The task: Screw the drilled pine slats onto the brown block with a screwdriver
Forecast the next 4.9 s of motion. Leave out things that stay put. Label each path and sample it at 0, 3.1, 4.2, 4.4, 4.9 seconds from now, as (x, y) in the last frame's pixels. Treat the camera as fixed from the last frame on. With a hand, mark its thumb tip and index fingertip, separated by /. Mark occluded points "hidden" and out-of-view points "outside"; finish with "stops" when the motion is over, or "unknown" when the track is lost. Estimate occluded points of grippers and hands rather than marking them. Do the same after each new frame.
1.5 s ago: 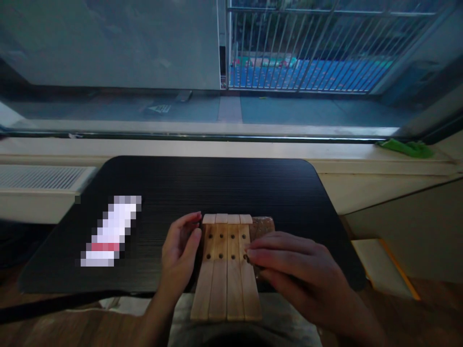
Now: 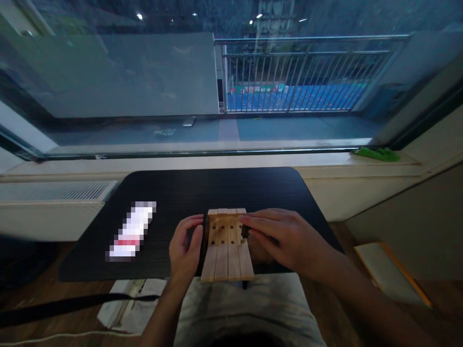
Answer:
stubby black screwdriver: (245, 231) (234, 222) (236, 219) (240, 218) (242, 220)
left hand: (201, 224)/(205, 221) (234, 221)/(232, 215) (241, 221)/(238, 214) (246, 222)/(243, 214) (246, 222)/(248, 216)

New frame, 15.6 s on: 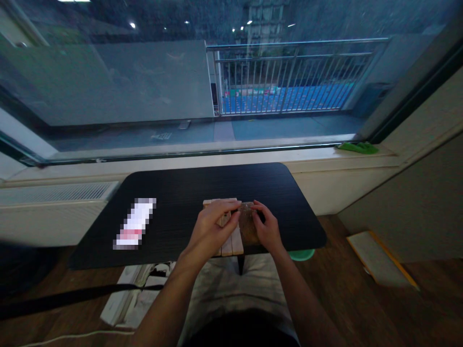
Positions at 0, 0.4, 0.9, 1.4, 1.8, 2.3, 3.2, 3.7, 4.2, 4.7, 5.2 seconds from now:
left hand: (237, 213)/(243, 206) (238, 211)/(242, 206) (236, 210)/(240, 205) (236, 211)/(240, 205) (235, 211)/(239, 205) (236, 210)/(240, 205) (238, 212)/(244, 207) (234, 210)/(239, 203) (235, 209)/(231, 206) (235, 210)/(235, 209) (235, 210)/(236, 208)

